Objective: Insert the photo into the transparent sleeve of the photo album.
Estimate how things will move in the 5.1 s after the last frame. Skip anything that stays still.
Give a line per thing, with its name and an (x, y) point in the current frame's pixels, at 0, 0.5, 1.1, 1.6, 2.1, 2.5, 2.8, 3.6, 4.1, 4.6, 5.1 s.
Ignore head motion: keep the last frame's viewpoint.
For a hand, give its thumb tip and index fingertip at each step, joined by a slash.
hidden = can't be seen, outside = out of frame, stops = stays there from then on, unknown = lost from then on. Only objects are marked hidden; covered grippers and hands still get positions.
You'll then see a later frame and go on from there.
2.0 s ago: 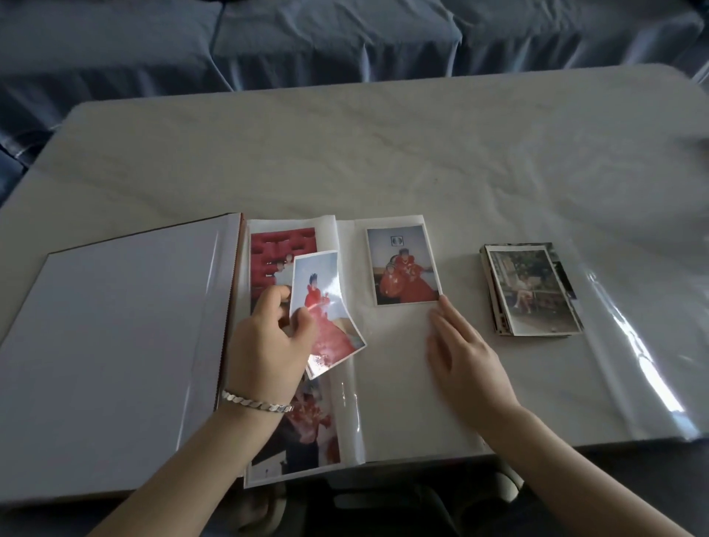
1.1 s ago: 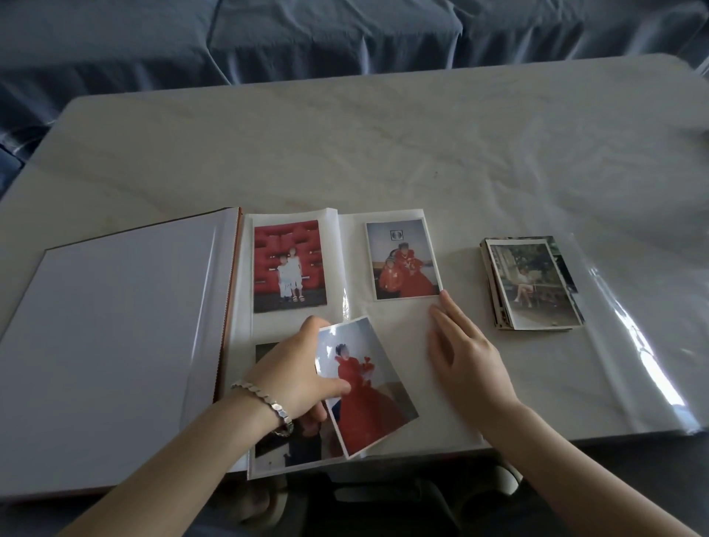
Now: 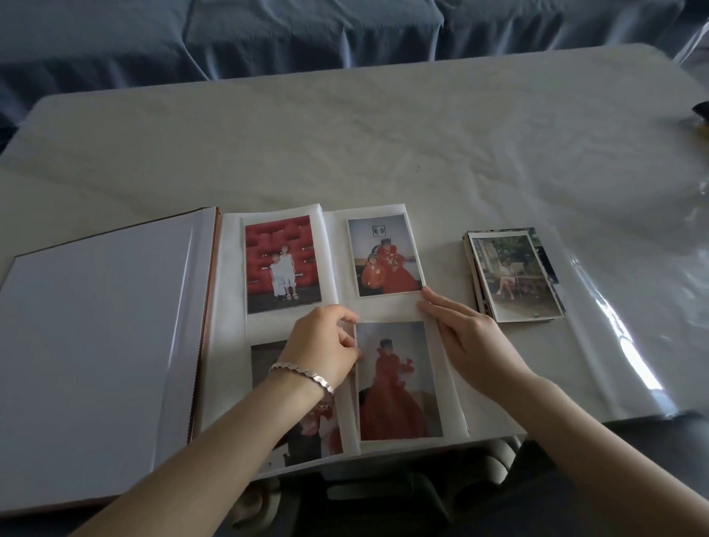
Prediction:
photo of woman in red gown: (397, 381) (410, 381) (414, 381) (417, 380) (404, 375) (404, 375) hidden hidden hidden hidden hidden
transparent fold-out album page: (387, 311) (387, 311) (387, 311) (387, 311) (390, 307) (369, 295) (323, 320) (298, 338) (284, 333) stops
photo of woman on bench: (514, 276) (514, 276) (514, 276) (514, 276) (514, 276) (514, 276) (514, 276) (508, 273) (415, 245) (344, 212) (337, 230)
left hand: (358, 344)/(361, 314) (365, 339)/(363, 322) (372, 354)/(362, 328) (372, 363)/(358, 326) (367, 355)/(365, 321) (380, 254)/(361, 248) (306, 282)/(301, 201) (326, 294)/(307, 258) (313, 300)/(294, 256) (315, 306)/(294, 265) (312, 304)/(293, 257)
right hand: (437, 321)/(415, 301) (441, 322)/(414, 300) (439, 322)/(415, 301) (435, 317)/(415, 295) (427, 289)/(439, 270) (377, 301)/(364, 292) (447, 283)/(443, 266) (502, 268)/(520, 262) (426, 221)/(434, 256) (363, 198)/(370, 217) (356, 217)/(359, 235)

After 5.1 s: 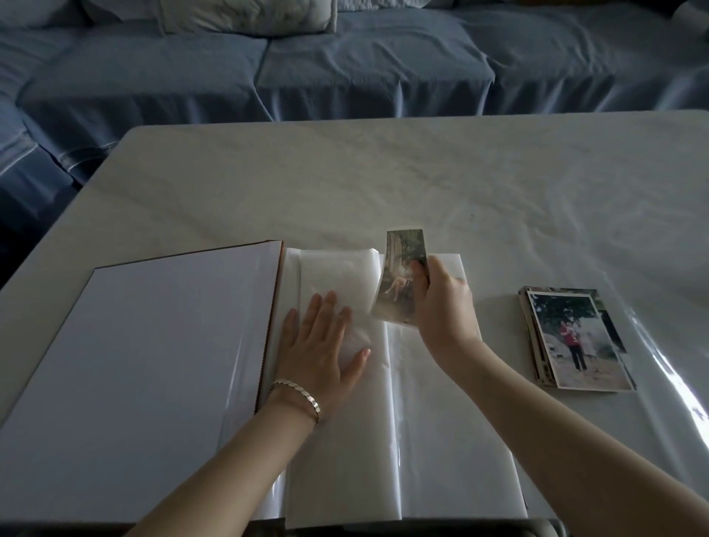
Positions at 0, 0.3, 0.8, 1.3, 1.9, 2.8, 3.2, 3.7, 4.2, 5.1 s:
photo of woman on bench: (400, 277) (387, 302) (376, 299) (334, 301) stops
photo of two adults with baby: (578, 340) (578, 340) (578, 340) (578, 340) (578, 340) (578, 340) (578, 340) (567, 333) (565, 344) (483, 335)
left hand: (367, 346)/(349, 296) (365, 351)/(342, 320) (329, 357)/(298, 301) (327, 358)/(301, 304) (327, 358)/(302, 308) (324, 355)/(301, 303) (318, 346)/(324, 299) (316, 358)/(345, 323) (302, 385)/(333, 341) (373, 386)/(345, 315)
right hand: (417, 264)/(419, 283) (399, 284)/(407, 301) (406, 293)/(401, 308) (374, 304)/(368, 314) (368, 312)/(365, 307) (360, 300)/(361, 306) (409, 310)/(406, 308) (533, 338)/(584, 310) (538, 337)/(591, 299) (514, 301)/(515, 323)

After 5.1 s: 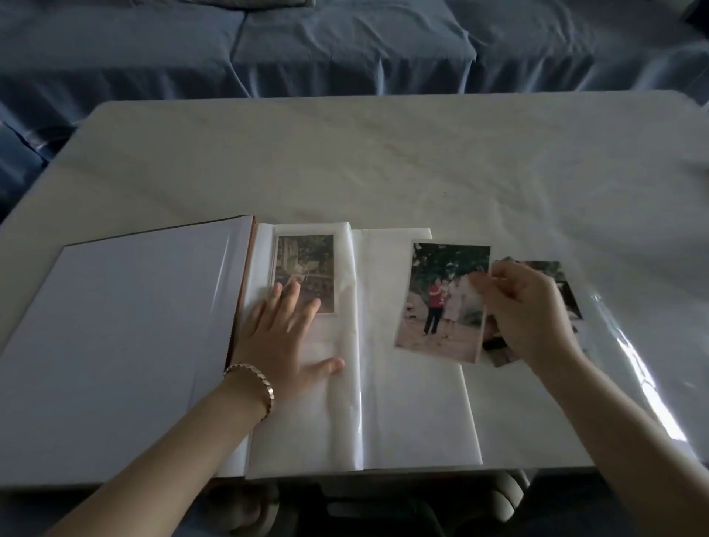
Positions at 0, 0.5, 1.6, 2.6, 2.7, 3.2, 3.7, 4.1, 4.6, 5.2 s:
photo of two adults with baby: (444, 301) (388, 319) (363, 392) (324, 403) (318, 402) (299, 397) stops
left hand: (343, 354)/(317, 288) (327, 338)/(312, 288) (299, 317)/(304, 285) (284, 312)/(306, 286) stops
right hand: (474, 269)/(474, 289) (412, 300)/(412, 303) (383, 362)/(382, 376) (353, 367)/(353, 369) (347, 365)/(346, 367) (338, 365)/(335, 371) (346, 356)/(334, 349) (331, 368)/(327, 358) (336, 378)/(331, 358) (326, 382)/(330, 357)

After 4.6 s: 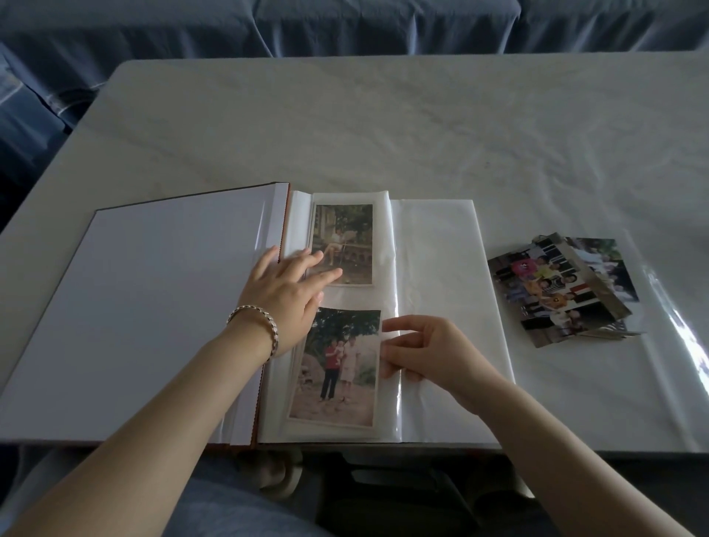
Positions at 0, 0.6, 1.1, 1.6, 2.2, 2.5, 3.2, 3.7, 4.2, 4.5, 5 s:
transparent fold-out album page: (342, 304) (342, 304) (342, 304) (344, 306) (396, 297) (468, 309) (455, 309) stops
photo of children in colorful shirts: (551, 291) (551, 291) (551, 291) (551, 291) (551, 291) (547, 287) (552, 242) (467, 210) (429, 234) (383, 231) (361, 229)
left hand: (321, 282)/(342, 255) (321, 284)/(342, 256) (320, 283)/(342, 256) (301, 287)/(298, 254) (399, 267)/(394, 270) (501, 267)/(478, 254) (378, 299)/(350, 241) (352, 298)/(330, 251) (352, 297)/(333, 245) stops
right hand: (378, 351)/(374, 331) (367, 355)/(371, 331) (358, 362)/(367, 360) (390, 319)/(389, 294) (468, 301)/(469, 274) (540, 299)/(581, 268) (587, 250)/(578, 240) (496, 185)/(486, 167) (440, 212)/(431, 207) (411, 209)/(414, 196) (402, 232)/(401, 230)

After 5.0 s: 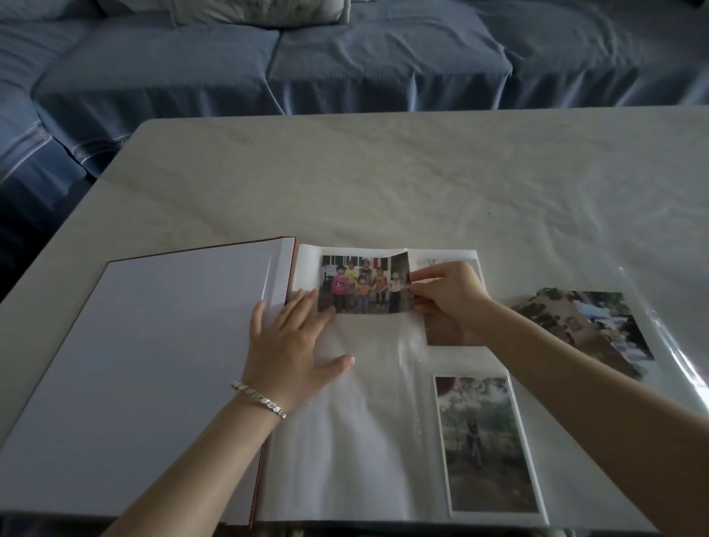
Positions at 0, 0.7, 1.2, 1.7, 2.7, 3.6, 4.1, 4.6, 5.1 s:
photo of children in colorful shirts: (364, 283) (347, 284) stops
dark indoor group photo: (565, 327) (565, 327) (565, 327) (563, 344) (459, 365) (422, 361) (362, 362) (360, 361) (353, 360)
left hand: (356, 349)/(337, 297) (356, 349)/(341, 297) (356, 349)/(340, 297) (360, 353)/(341, 299) (356, 358)/(341, 301) (354, 350)/(340, 299) (343, 336)/(340, 299) stops
right hand: (405, 285)/(405, 284) (383, 285)/(393, 286) (390, 284)/(397, 279) (538, 349)/(579, 301) (467, 339)/(451, 311) (471, 361)/(468, 348) (406, 359)/(398, 359) (393, 363)/(405, 370) (404, 366)/(404, 378)

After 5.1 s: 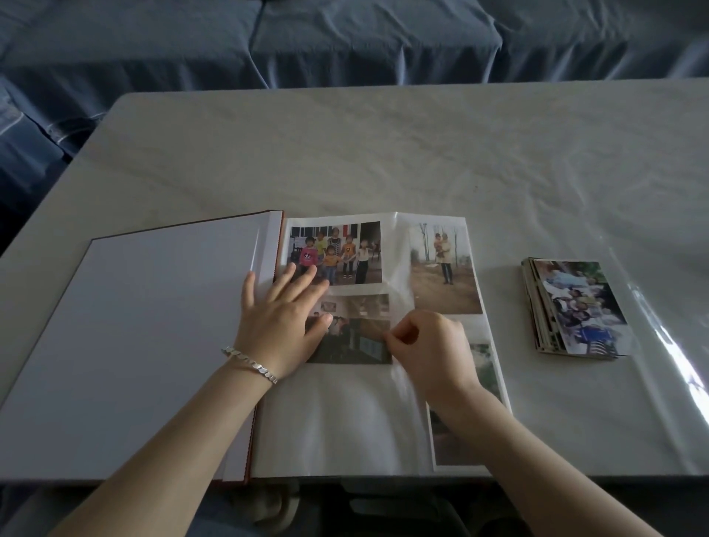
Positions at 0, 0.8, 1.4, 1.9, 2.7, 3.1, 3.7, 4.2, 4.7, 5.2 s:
photo of girls in dresses: (583, 307) (584, 286) (557, 305) (456, 319) (485, 351) (470, 391) (415, 422) (409, 423) (367, 422) (349, 424)
left hand: (331, 305)/(329, 271) (346, 319)/(329, 269) (346, 322)/(329, 269) (345, 318)/(328, 269) (330, 338)/(319, 291) stops
right hand: (392, 333)/(393, 344) (528, 304)/(525, 302) (544, 317)/(541, 315) (445, 348)/(434, 322) (483, 317)/(476, 311) (458, 354)/(455, 357) (398, 393)/(401, 382) (452, 385)/(447, 381) (418, 382)/(414, 377) (400, 399)/(400, 399)

